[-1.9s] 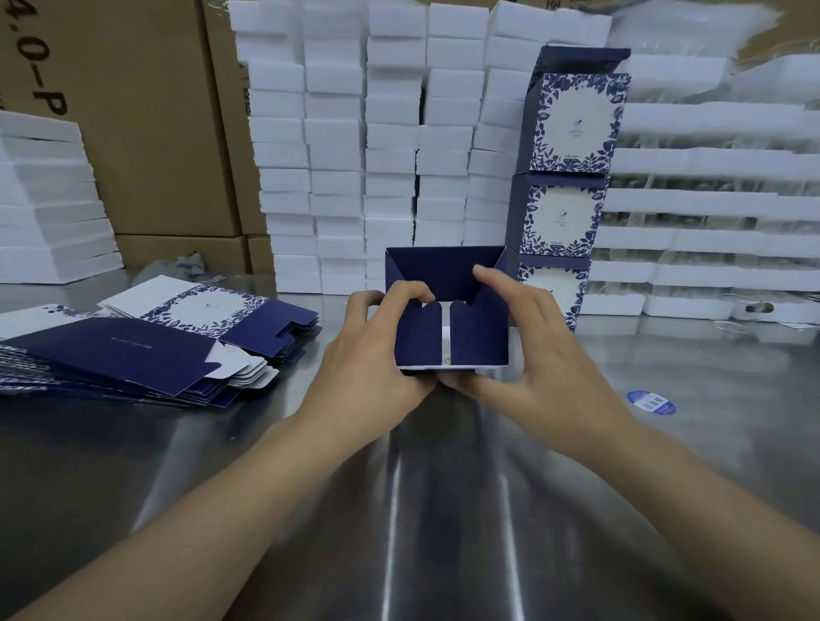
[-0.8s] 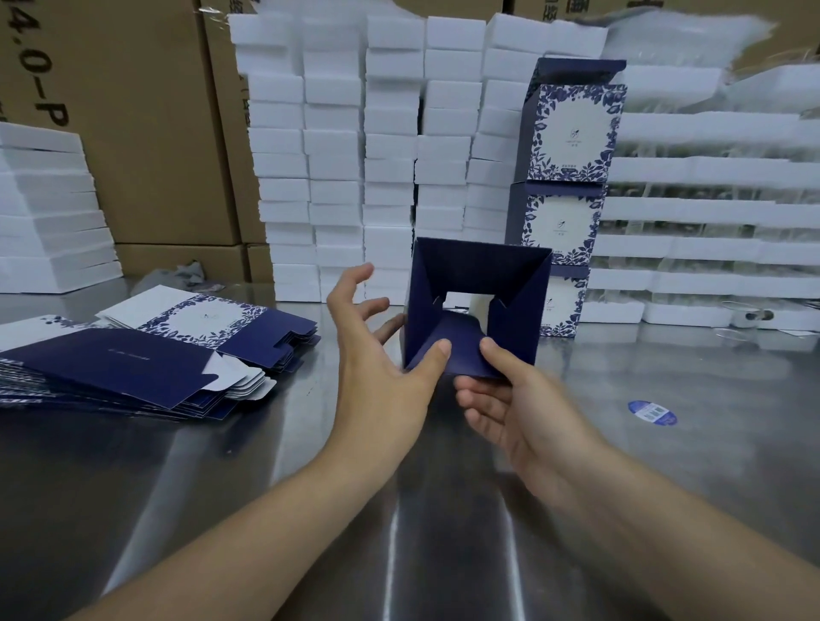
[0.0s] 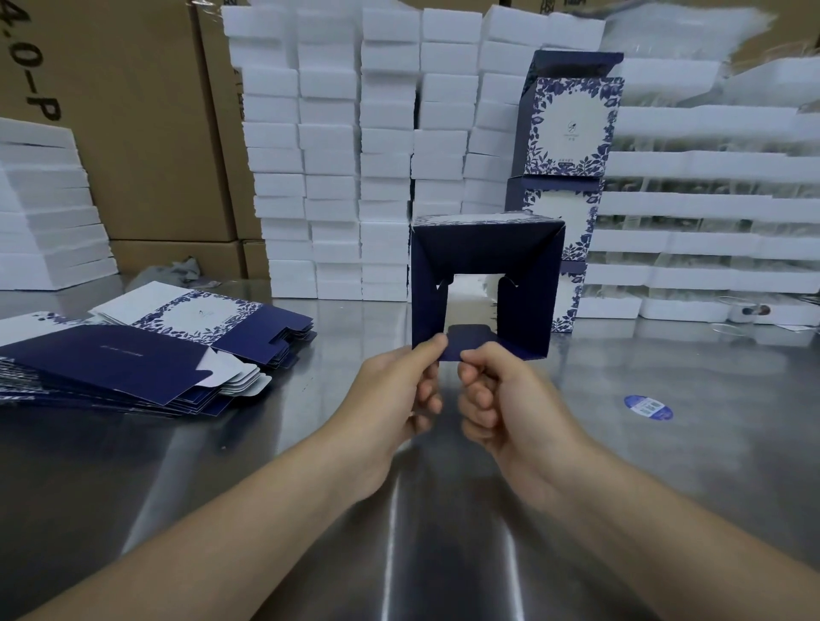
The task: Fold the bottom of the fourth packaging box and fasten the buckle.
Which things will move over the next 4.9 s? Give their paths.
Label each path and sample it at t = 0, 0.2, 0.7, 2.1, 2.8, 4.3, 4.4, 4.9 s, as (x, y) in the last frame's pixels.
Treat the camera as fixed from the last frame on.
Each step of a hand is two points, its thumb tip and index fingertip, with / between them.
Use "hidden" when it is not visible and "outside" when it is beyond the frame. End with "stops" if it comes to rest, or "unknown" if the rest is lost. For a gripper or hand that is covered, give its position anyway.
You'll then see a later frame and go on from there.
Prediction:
navy and white floral packaging box: (484, 289) (491, 286) (475, 276) (472, 299) (450, 317) (441, 352) (440, 350) (451, 324)
left hand: (448, 339)/(435, 375) (450, 352)/(435, 383) (427, 346)/(414, 378) (421, 358)/(421, 383) (413, 308)/(408, 315) (426, 329)/(404, 343) (428, 326)/(405, 340) (443, 331)/(401, 287)
right hand: (458, 359)/(470, 382) (463, 356)/(476, 381) (473, 356)/(485, 379) (482, 331)/(505, 297) (486, 324)/(495, 304) (463, 336)/(487, 333) (463, 339)/(485, 328) (456, 342)/(464, 308)

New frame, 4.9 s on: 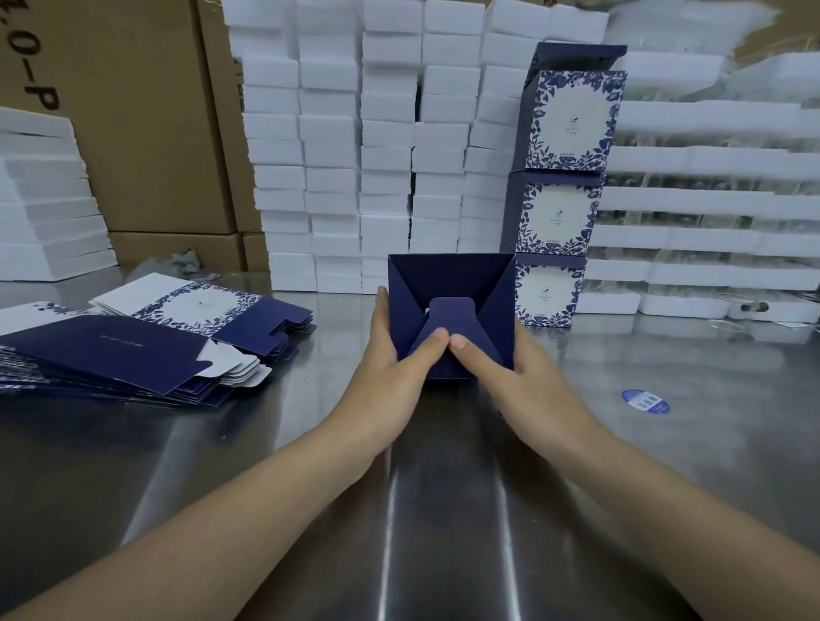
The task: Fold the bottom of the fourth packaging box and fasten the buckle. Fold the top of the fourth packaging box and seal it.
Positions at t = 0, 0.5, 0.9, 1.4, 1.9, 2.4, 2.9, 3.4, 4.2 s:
navy and white floral packaging box: (451, 316) (444, 312) (441, 311) (459, 308) (449, 287) (442, 300) (439, 303) (445, 296) (501, 339)
left hand: (443, 324)/(401, 280) (431, 322)/(397, 283) (428, 322)/(397, 284) (354, 257)/(412, 284) (395, 274)/(402, 261) (365, 281)/(374, 318) (337, 306)/(346, 293) (371, 277)/(372, 313) (431, 327)/(436, 354)
right hand: (456, 335)/(464, 301) (461, 337)/(467, 296) (458, 340)/(470, 298) (519, 281)/(479, 303) (462, 323)/(477, 291) (482, 292)/(496, 301) (537, 310)/(525, 311) (553, 278)/(532, 286) (487, 364)/(464, 355)

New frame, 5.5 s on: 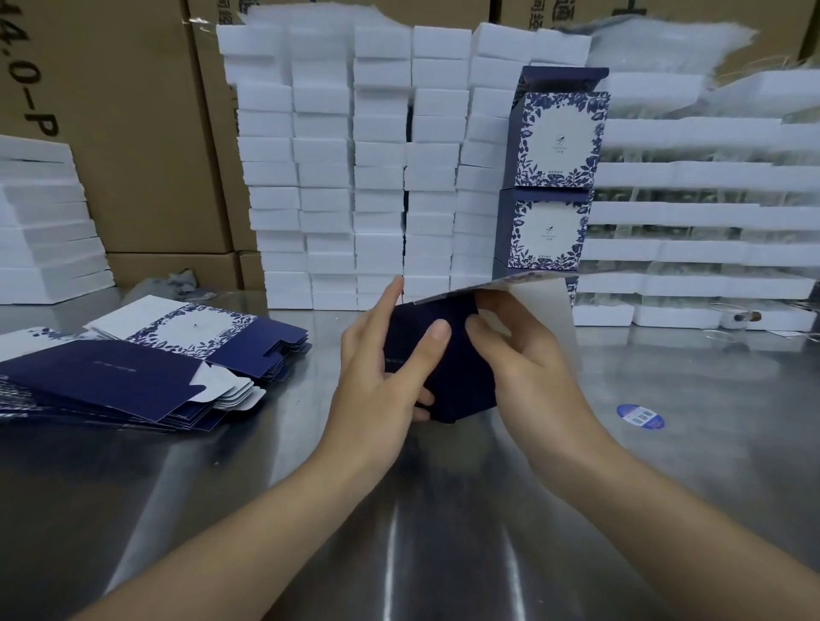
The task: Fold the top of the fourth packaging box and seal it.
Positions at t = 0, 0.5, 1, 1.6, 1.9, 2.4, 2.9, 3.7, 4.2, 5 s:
navy and white floral packaging box: (468, 348) (472, 351) (429, 301) (477, 294) (481, 297) (442, 286) (434, 287) (442, 291) (430, 291) (416, 291)
left hand: (441, 323)/(404, 273) (423, 346)/(418, 322) (384, 322)/(368, 350) (413, 333)/(419, 332) (428, 343)/(433, 392) (395, 345)/(393, 378) (416, 350)/(416, 386) (420, 345)/(419, 387) (401, 349)/(401, 381) (403, 345)/(391, 383)
right hand: (473, 319)/(446, 302) (452, 340)/(450, 362) (391, 366)/(399, 436) (459, 344)/(439, 392) (461, 349)/(439, 388) (457, 361)/(455, 390) (447, 368)/(446, 393) (444, 366)/(447, 397) (458, 356)/(458, 389) (437, 362)/(434, 389)

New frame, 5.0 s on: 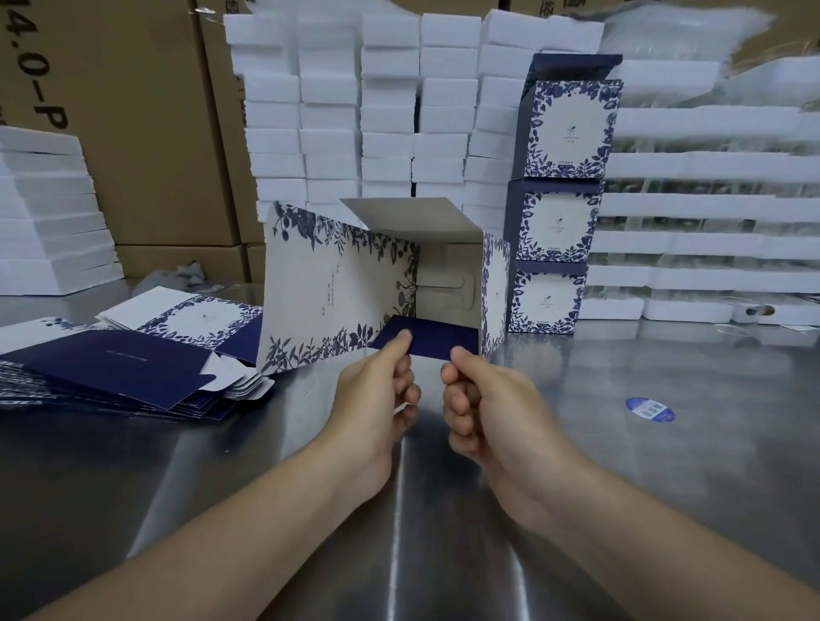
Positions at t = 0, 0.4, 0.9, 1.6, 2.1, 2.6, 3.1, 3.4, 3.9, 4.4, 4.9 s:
navy and white floral packaging box: (425, 282) (428, 282) (427, 282) (448, 296) (446, 300) (424, 310) (440, 333) (458, 328) (457, 344) (521, 285) (475, 271)
left hand: (411, 336)/(400, 373) (434, 338)/(424, 376) (434, 345)/(430, 376) (410, 350)/(397, 373) (410, 344)/(404, 374) (371, 257)/(394, 293) (395, 266)/(401, 285) (438, 303)/(398, 261) (446, 325)/(401, 253) (466, 327)/(455, 356) (449, 353)/(452, 384)
right hand: (446, 353)/(443, 379) (451, 353)/(443, 376) (430, 358)/(431, 384) (591, 229)/(525, 280) (513, 268)/(498, 272) (474, 305)/(474, 280) (463, 348)/(490, 297) (476, 351)/(501, 328) (474, 369)/(484, 393) (492, 337)/(482, 359) (454, 351)/(464, 388)

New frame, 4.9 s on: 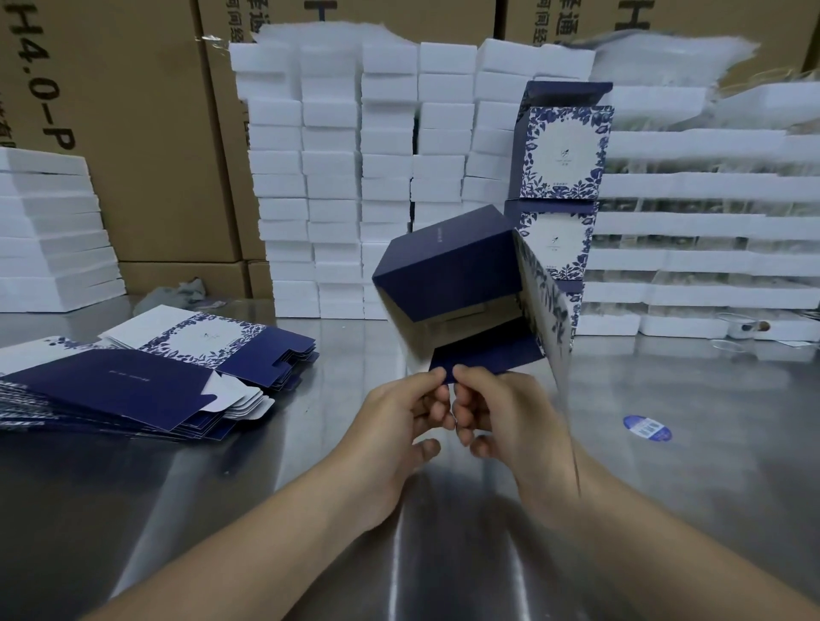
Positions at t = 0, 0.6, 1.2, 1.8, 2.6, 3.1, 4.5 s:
navy and white floral packaging box: (471, 294) (482, 306) (458, 310) (469, 301) (428, 308) (444, 331) (443, 387)
left hand: (447, 374)/(450, 406) (443, 372)/(449, 404) (431, 372)/(431, 405) (437, 362)/(426, 407) (388, 329)/(362, 366) (359, 286)/(387, 295) (416, 337)/(435, 329)
right hand: (452, 372)/(461, 410) (471, 362)/(471, 400) (487, 353)/(488, 392) (499, 348)/(494, 385) (481, 361)/(523, 265) (492, 317)/(500, 297) (483, 329)/(472, 332)

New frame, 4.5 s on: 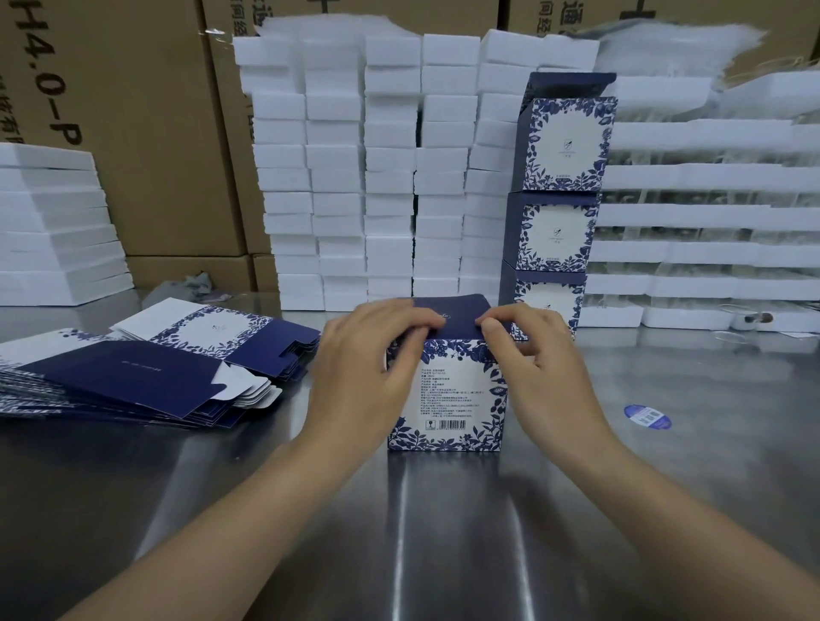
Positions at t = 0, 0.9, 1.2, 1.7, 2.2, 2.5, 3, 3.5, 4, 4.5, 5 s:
navy and white floral packaging box: (446, 375) (443, 373) (442, 372) (444, 369) (443, 369) (445, 363) (449, 347) (445, 358) stops
left hand: (420, 327)/(439, 319) (449, 345)/(448, 332) (415, 343)/(413, 326) (408, 340)/(416, 319) (441, 341)/(440, 326) (441, 337)/(443, 334) (429, 382)/(426, 299) (425, 351)/(431, 316) (438, 348)/(437, 340) (426, 346)/(425, 351) (414, 341)/(415, 345)
right hand: (486, 319)/(475, 322) (472, 349)/(472, 335) (489, 348)/(488, 338) (490, 342)/(485, 331) (470, 340)/(468, 331) (473, 326)/(477, 339) (472, 383)/(483, 296) (474, 361)/(478, 316) (467, 357)/(469, 337) (482, 353)/(484, 351) (490, 349)/(494, 351)

